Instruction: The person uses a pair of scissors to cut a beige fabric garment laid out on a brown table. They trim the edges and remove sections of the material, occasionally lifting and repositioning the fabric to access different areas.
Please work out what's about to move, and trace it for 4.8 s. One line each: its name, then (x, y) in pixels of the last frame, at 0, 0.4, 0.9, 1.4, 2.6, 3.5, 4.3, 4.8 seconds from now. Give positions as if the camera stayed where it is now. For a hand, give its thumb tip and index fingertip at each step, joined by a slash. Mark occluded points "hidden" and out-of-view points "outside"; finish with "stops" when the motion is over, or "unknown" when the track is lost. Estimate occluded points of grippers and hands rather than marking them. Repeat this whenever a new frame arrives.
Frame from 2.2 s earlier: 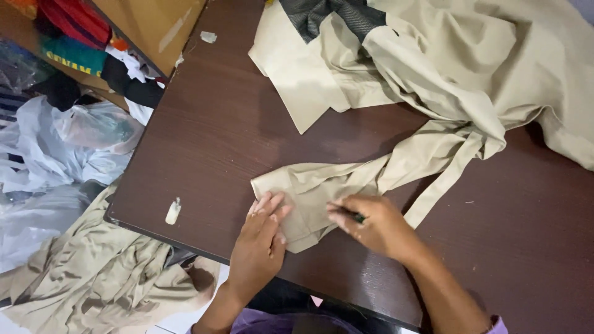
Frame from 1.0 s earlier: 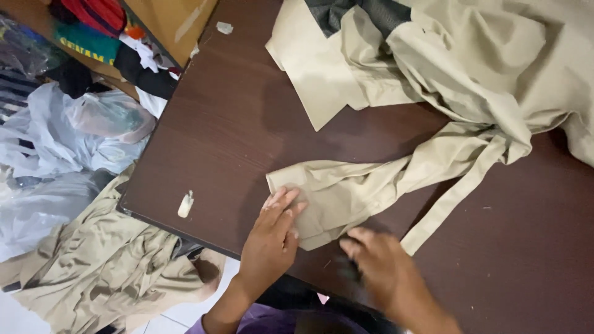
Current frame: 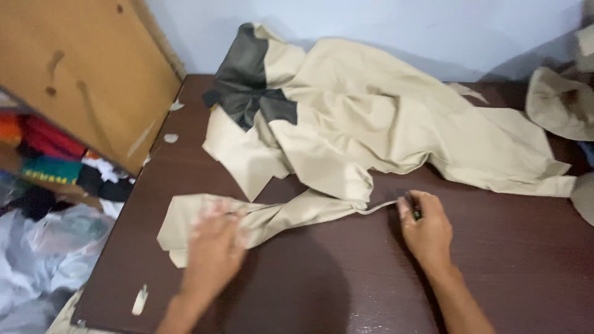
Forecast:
beige long-sleeved shirt: (353, 130) (361, 129) (348, 128) (341, 138) (370, 134) (363, 129) (363, 132) (270, 94)
small black thread scissors: (416, 211) (390, 243) hidden hidden (408, 216) (396, 217) (318, 272) hidden
left hand: (244, 240)/(245, 211) (320, 248)/(307, 218) (280, 274)/(286, 274) (247, 242)/(243, 240) (359, 226)/(352, 197) (354, 223)/(361, 216) (305, 164)/(313, 167) unknown
right hand: (399, 205)/(408, 197) (366, 245)/(374, 261) (291, 142)/(292, 131) (493, 209)/(502, 213) (387, 217)/(383, 209) (381, 223)/(384, 216) (310, 277)/(310, 279) (549, 191)/(549, 165)

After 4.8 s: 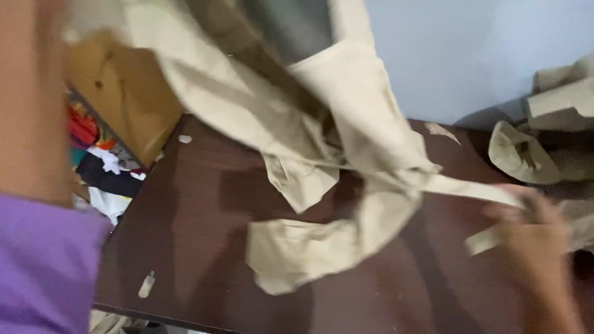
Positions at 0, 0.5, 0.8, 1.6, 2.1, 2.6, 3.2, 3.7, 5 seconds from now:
beige long-sleeved shirt: (297, 111) (256, 163) (244, 196) (240, 197) (238, 196) stops
small black thread scissors: hidden hidden hidden (379, 187) (356, 183) (346, 183) (343, 197) (327, 190) (330, 207)
right hand: (503, 210)/(504, 192) (541, 181)/(557, 162) (411, 175)/(415, 158) (364, 181)/(366, 180) (366, 165)/(343, 174) (352, 170)/(335, 179) (337, 187)/(330, 177) (326, 195)/(325, 182) (326, 207)/(327, 203)

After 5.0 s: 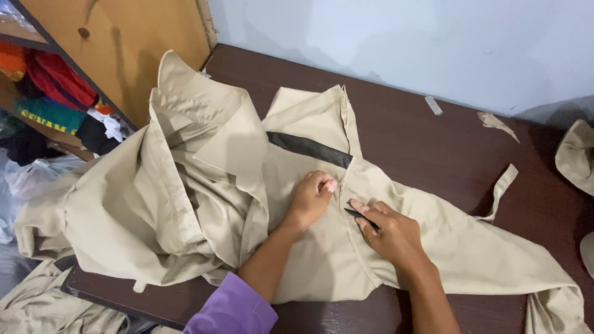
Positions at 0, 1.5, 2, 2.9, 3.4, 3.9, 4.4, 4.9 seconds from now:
beige long-sleeved shirt: (246, 195) (252, 197) (267, 194) (278, 169) (250, 164) (239, 170) (221, 170) (213, 166)
small black thread scissors: (362, 219) (408, 194) (398, 202) (504, 313) outside outside (444, 294) hidden
left hand: (333, 183)/(331, 183) (347, 188)/(341, 192) (362, 207)/(343, 169) (350, 158)/(357, 155) (319, 170)/(332, 161) (371, 251)/(382, 237) (361, 250)/(356, 243) (345, 228)/(350, 209)
right hand: (357, 219)/(358, 214) (394, 190)/(393, 178) (385, 193)/(381, 187) outside outside outside/(437, 324) (419, 272)/(413, 272) (402, 235)/(412, 229)

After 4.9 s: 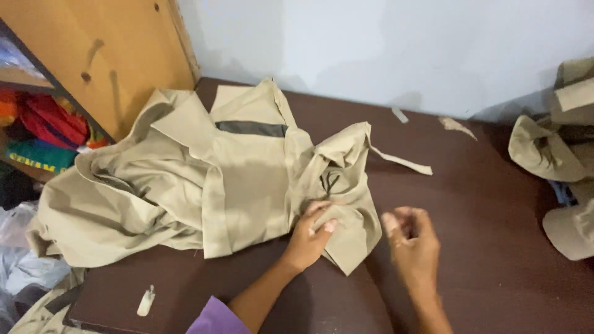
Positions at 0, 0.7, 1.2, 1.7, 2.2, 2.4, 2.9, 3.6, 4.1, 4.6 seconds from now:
beige long-sleeved shirt: (209, 181) (213, 178) (214, 177) (219, 177) (224, 178) (221, 177) (231, 182) (214, 188) (203, 190) (204, 189)
small black thread scissors: hidden hidden (368, 235) (371, 232) hidden hidden hidden (394, 247) hidden hidden
left hand: (333, 223)/(335, 206) (345, 239)/(349, 229) (339, 241)/(349, 232) (342, 241)/(351, 231) (348, 250)/(356, 240) (349, 250)/(354, 239) (348, 253)/(353, 247) (343, 244)/(344, 231) (343, 267)/(356, 249) (141, 230)/(128, 220)
right hand: (383, 223)/(390, 217) (375, 230)/(365, 234) (363, 239)/(362, 236) (367, 234)/(365, 235) (407, 208)/(407, 209) (410, 187)/(419, 173) (512, 198)/(514, 211) (376, 258)/(367, 222) unknown

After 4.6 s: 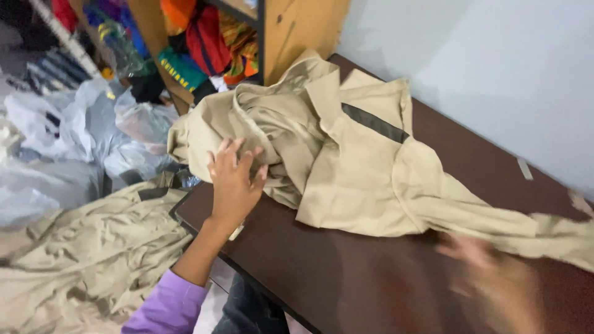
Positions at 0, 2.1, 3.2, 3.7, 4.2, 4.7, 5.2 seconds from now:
beige long-sleeved shirt: (325, 158) (396, 220) (443, 170) (498, 164) (462, 208) (450, 211) (443, 216)
small black thread scissors: hidden hidden hidden hidden hidden (574, 326) (452, 330)
left hand: (262, 169)/(257, 156) (220, 139)/(227, 151) (417, 102)/(423, 102) (331, 99)/(323, 103) (295, 141)/(295, 130) (352, 209)/(350, 182) (340, 216)/(337, 187)
right hand: (466, 234)/(453, 243) outside (545, 192)/(544, 203) unknown

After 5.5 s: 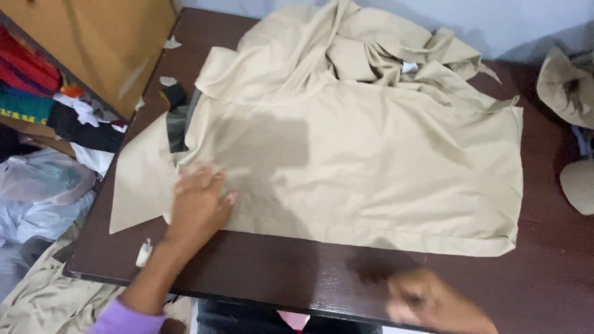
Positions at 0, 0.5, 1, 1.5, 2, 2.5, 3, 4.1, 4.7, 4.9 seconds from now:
beige long-sleeved shirt: (343, 148) (343, 148) (343, 148) (343, 148) (348, 139) (336, 131) (336, 136) (327, 127) (329, 126) (330, 123)
small black thread scissors: (351, 218) (302, 164) (305, 216) (400, 159) (402, 160) (453, 157) (530, 209) (567, 280) (552, 287) hidden
left hand: (237, 192)/(228, 171) (251, 163)/(262, 147) (247, 165)/(265, 148) (288, 109)/(291, 92) outside (246, 100)/(250, 86) (299, 189)/(293, 157) (501, 276)/(532, 245) (495, 243)/(491, 238) (488, 224)/(478, 233)
right hand: (387, 302)/(405, 311) (290, 170)/(293, 156) (284, 225)/(294, 227) (393, 151)/(385, 148) (397, 150)/(388, 152) (448, 144)/(430, 144) (531, 219)/(524, 204) (532, 272)/(538, 265) (523, 270)/(517, 264) (474, 309)/(481, 292)

